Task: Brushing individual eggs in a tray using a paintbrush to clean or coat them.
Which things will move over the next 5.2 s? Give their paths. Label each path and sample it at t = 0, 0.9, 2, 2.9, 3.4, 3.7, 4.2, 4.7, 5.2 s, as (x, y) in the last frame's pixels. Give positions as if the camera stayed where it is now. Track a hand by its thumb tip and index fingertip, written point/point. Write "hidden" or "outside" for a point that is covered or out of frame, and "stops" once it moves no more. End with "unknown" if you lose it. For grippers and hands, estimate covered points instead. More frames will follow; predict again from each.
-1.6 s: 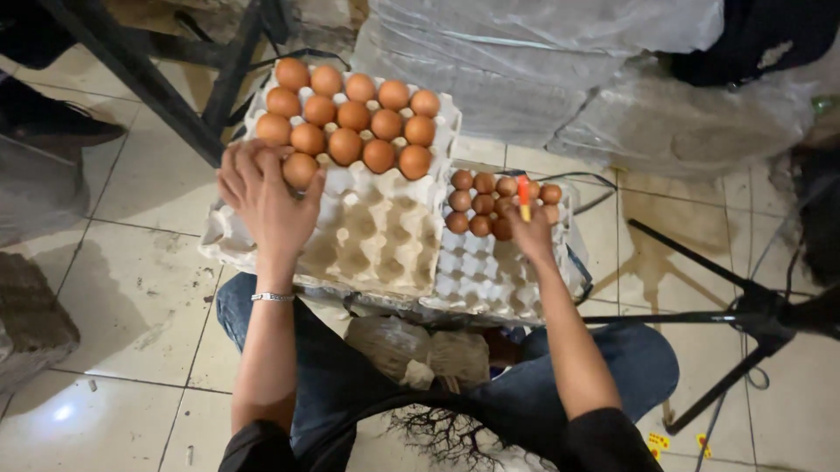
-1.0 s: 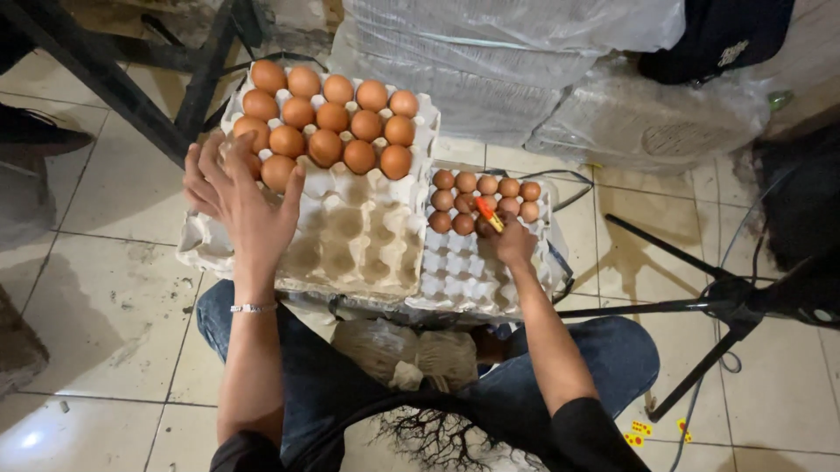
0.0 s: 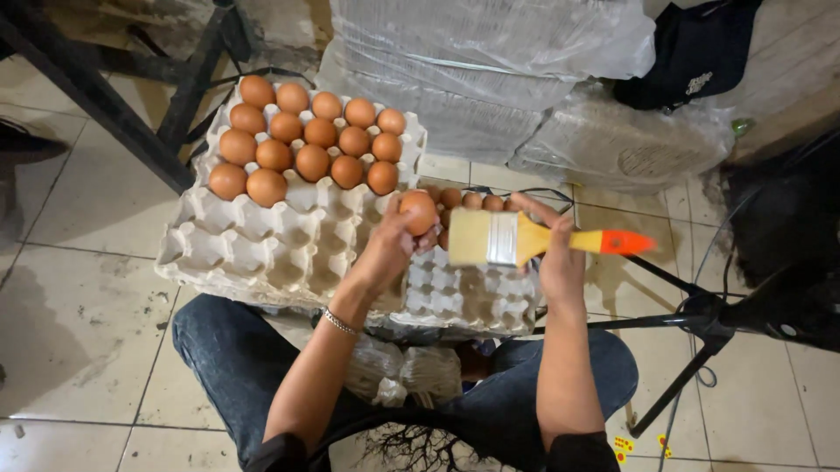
yellow paintbrush with orange tip: (538, 240) (511, 250) (488, 271) (525, 234) (534, 216) (516, 215) (507, 219) (509, 222) (515, 224)
brown egg: (417, 211) (420, 210) (420, 205) (424, 217) (440, 210) (433, 221) stops
left hand: (411, 211)/(419, 193) (426, 204)/(427, 192) (420, 203)/(433, 191) (420, 204)/(439, 191) (456, 227)/(438, 184) (455, 240)/(446, 199) (450, 242)/(433, 199) (451, 246)/(440, 201) (452, 245)/(441, 200)
right hand: (572, 213)/(521, 195) (504, 241)/(488, 247) (437, 279)/(459, 234) (475, 232)/(496, 205) (509, 208)/(498, 196) (513, 206)/(491, 205) (513, 209)/(476, 215) (489, 212)/(473, 216) (476, 220)/(479, 208)

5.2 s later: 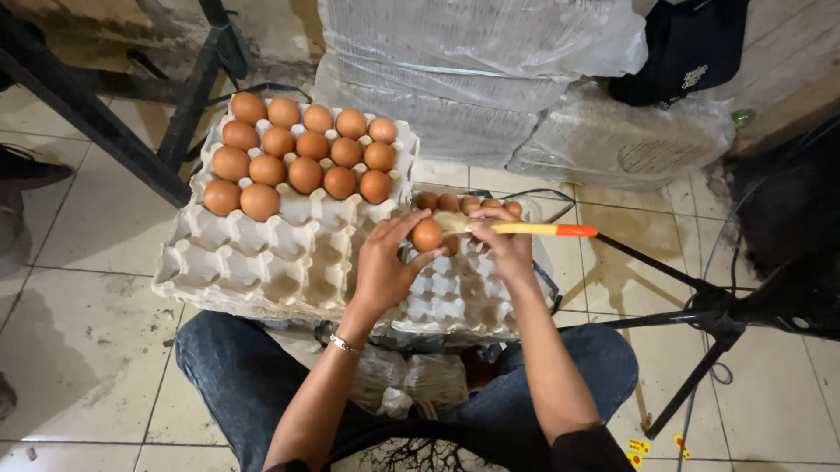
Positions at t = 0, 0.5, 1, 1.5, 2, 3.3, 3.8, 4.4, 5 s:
right hand: (470, 226)/(473, 213) (518, 215)/(495, 218) (501, 221)/(483, 214) (471, 232)/(480, 213) (470, 232)/(476, 214) (484, 224)/(472, 216) (474, 224)/(464, 215) (496, 203)/(475, 204) (499, 207)/(476, 208)

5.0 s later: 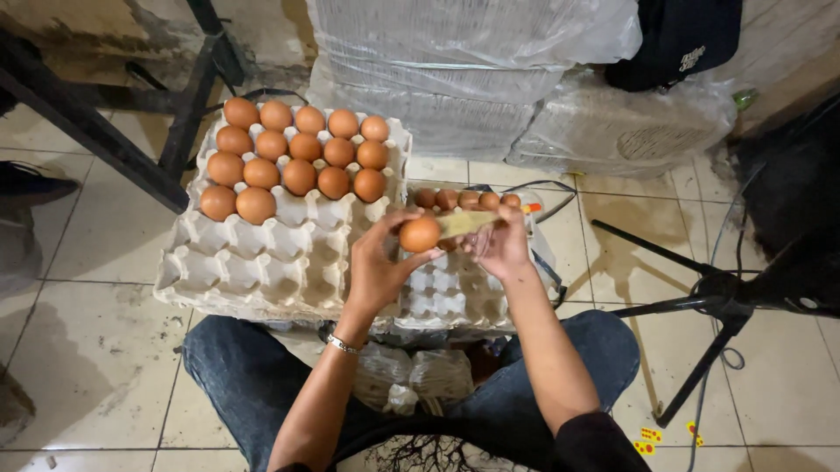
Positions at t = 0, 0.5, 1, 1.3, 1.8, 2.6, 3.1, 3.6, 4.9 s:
yellow paintbrush with orange tip: (492, 218) (494, 216) (484, 269) (478, 271) (478, 265) (478, 261) (474, 268) (474, 267) (501, 224)
brown egg: (419, 235) (422, 236) (403, 228) (403, 222) (402, 221) (399, 225) (396, 227) (403, 220) (410, 233)
left hand: (440, 254)/(417, 215) (441, 256)/(416, 214) (395, 225)/(406, 207) (399, 212)/(415, 205) (399, 209)/(415, 212) (406, 220)/(408, 206) (404, 220)/(410, 208) (393, 216)/(416, 211) (434, 248)/(410, 204)
right hand: (493, 200)/(471, 203) (495, 206)/(468, 210) (432, 278)/(447, 238) (434, 276)/(453, 239) (407, 302)/(423, 262) (436, 258)/(459, 227) (427, 270)/(452, 234) (429, 267)/(450, 235) (471, 221)/(462, 212)

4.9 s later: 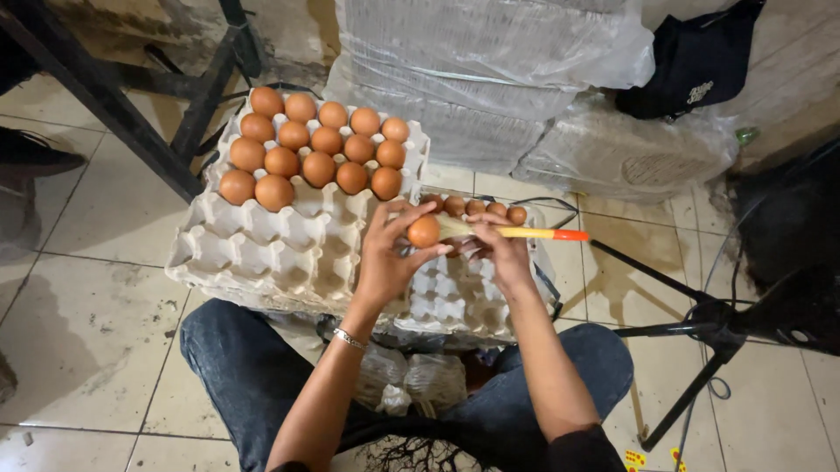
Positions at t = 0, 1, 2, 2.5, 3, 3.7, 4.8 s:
yellow paintbrush with orange tip: (509, 232) (509, 232) (510, 233) (516, 234) (513, 234) (512, 233) (494, 278)
left hand: (445, 248)/(426, 202) (450, 256)/(434, 207) (447, 259)/(438, 209) (451, 260)/(440, 207) (448, 261)/(439, 209) (449, 261)/(438, 208) (408, 228)/(421, 203)
right hand: (480, 226)/(471, 218) (521, 214)/(485, 221) (484, 230)/(473, 220) (477, 234)/(476, 222) (483, 229)/(475, 222) (499, 232)/(481, 222) (449, 291)/(463, 252)

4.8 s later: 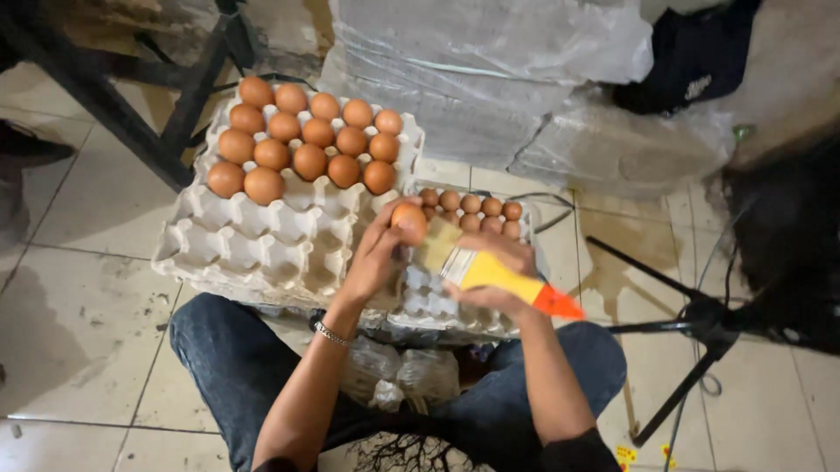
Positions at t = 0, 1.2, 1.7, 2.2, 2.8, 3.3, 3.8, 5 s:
yellow paintbrush with orange tip: (491, 271) (482, 273) (483, 279) (479, 283) (498, 255) (499, 251) stops
left hand: (404, 221)/(417, 195) (407, 203)/(428, 197) (416, 212)/(423, 201) (404, 204)/(422, 198) stops
right hand: (444, 285)/(460, 246) (432, 279)/(453, 245) (429, 294)/(446, 253) (429, 299)/(441, 262) (453, 254)/(478, 222) (454, 246)/(480, 217) (449, 246)/(476, 215) (448, 252)/(469, 222)

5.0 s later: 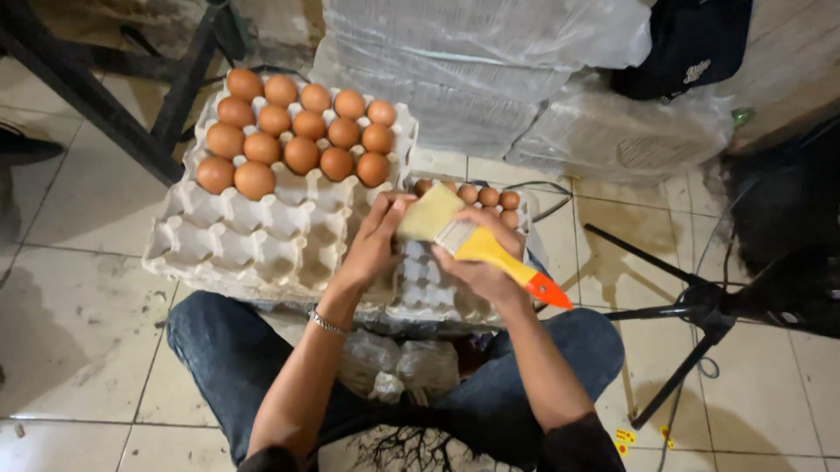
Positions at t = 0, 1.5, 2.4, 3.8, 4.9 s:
yellow paintbrush with orange tip: (482, 245) (490, 219) stops
brown egg: (404, 210) (405, 220) (413, 222) stops
left hand: (397, 201)/(413, 197) (426, 238)/(404, 196) (431, 239)/(421, 199) (430, 246)/(419, 196) (430, 246)/(420, 197)
right hand: (435, 249)/(456, 218) (488, 206)/(456, 217) (464, 211)/(456, 206) (468, 213)/(459, 205) (470, 214)/(457, 210)

